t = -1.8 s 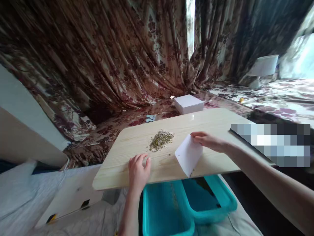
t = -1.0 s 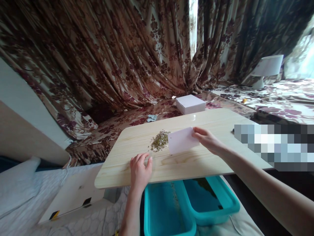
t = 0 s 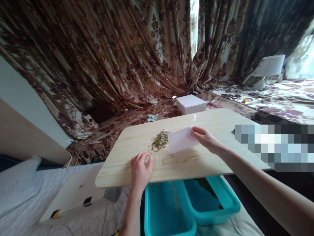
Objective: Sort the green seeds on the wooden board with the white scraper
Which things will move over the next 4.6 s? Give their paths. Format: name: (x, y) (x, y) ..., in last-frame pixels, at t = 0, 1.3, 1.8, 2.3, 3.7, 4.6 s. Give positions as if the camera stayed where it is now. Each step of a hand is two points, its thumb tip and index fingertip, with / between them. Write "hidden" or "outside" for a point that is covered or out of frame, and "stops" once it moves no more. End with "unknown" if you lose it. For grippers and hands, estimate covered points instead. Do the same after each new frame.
white scraper card: (183, 140) (176, 144) (197, 160) (189, 138) stops
right hand: (190, 133)/(189, 134) (185, 136)/(182, 136) (200, 144)/(199, 146) (198, 135)/(199, 134) (196, 136)/(196, 135) (197, 139)/(195, 135)

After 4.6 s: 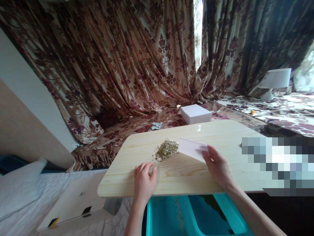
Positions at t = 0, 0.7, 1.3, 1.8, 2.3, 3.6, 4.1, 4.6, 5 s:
white scraper card: (193, 149) (189, 149) (185, 147) (186, 146) (186, 146) (189, 148) (186, 148) (184, 149) (181, 148)
right hand: (203, 151)/(200, 147) (198, 149)/(196, 146) (193, 142)/(192, 141) (196, 143)/(195, 143) (197, 143)/(195, 143) (201, 145)/(199, 145) (197, 145)/(196, 145) (195, 145)/(194, 146) (192, 143)/(190, 144)

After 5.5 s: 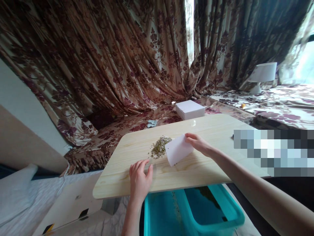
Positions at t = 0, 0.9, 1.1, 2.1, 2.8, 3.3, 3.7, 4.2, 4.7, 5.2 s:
white scraper card: (179, 149) (184, 141) (182, 141) (181, 143) (175, 150) (190, 165) (193, 150) (182, 141) (180, 140) (179, 141)
right hand: (186, 139)/(184, 141) (192, 137)/(190, 135) (189, 136)/(187, 135) (187, 136)/(186, 136) (179, 141)/(179, 141) (193, 151)/(193, 153) (200, 141)/(198, 142) (190, 136)/(188, 135) (187, 135)/(186, 134) (185, 136)/(183, 135)

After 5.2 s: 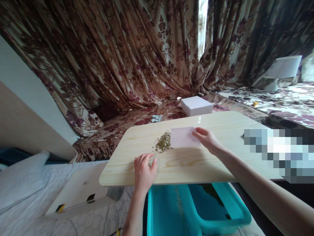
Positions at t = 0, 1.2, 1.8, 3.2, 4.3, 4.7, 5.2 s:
white scraper card: (185, 137) (185, 140) (182, 140) (185, 137) (191, 135) (185, 139) (180, 141)
right hand: (192, 132)/(190, 131) (192, 133)/(190, 133) (188, 134)/(187, 134) (190, 130)/(190, 130) (198, 128)/(198, 129) (192, 132)/(192, 133) (186, 133)/(186, 135)

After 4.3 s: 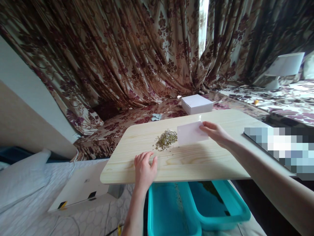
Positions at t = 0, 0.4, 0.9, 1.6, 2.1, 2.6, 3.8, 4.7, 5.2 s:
white scraper card: (192, 133) (186, 137) (181, 139) (182, 143) (175, 145) (162, 154) (172, 154) (191, 148) (204, 158)
left hand: (155, 157)/(155, 153) (155, 157)/(155, 153) (155, 157)/(155, 153) (155, 157)/(155, 153) (154, 156)/(155, 154) (148, 154)/(151, 151) (146, 152)/(149, 151) (154, 153)/(155, 151) (155, 154)/(155, 151)
right hand: (198, 126)/(199, 128) (192, 130)/(192, 132) (187, 132)/(186, 133) (187, 134)/(186, 135) (181, 135)/(181, 136) (166, 141)/(167, 142) (175, 141)/(174, 141) (198, 137)/(197, 139) (210, 146)/(208, 147)

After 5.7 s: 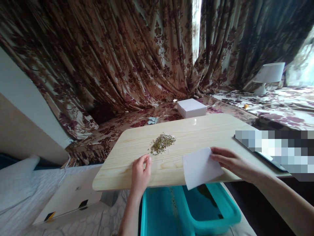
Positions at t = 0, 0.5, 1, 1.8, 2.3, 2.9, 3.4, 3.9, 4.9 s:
white scraper card: (202, 167) (185, 140) (183, 142) (179, 148) (176, 150) (176, 160) (181, 144) stops
right hand: (210, 155)/(206, 154) (191, 136)/(192, 136) (189, 138)/(190, 137) (184, 142)/(185, 142) (182, 145)/(183, 144) (184, 157)/(182, 155) (188, 139)/(189, 139) (185, 140)/(186, 141) (186, 141)/(187, 141)

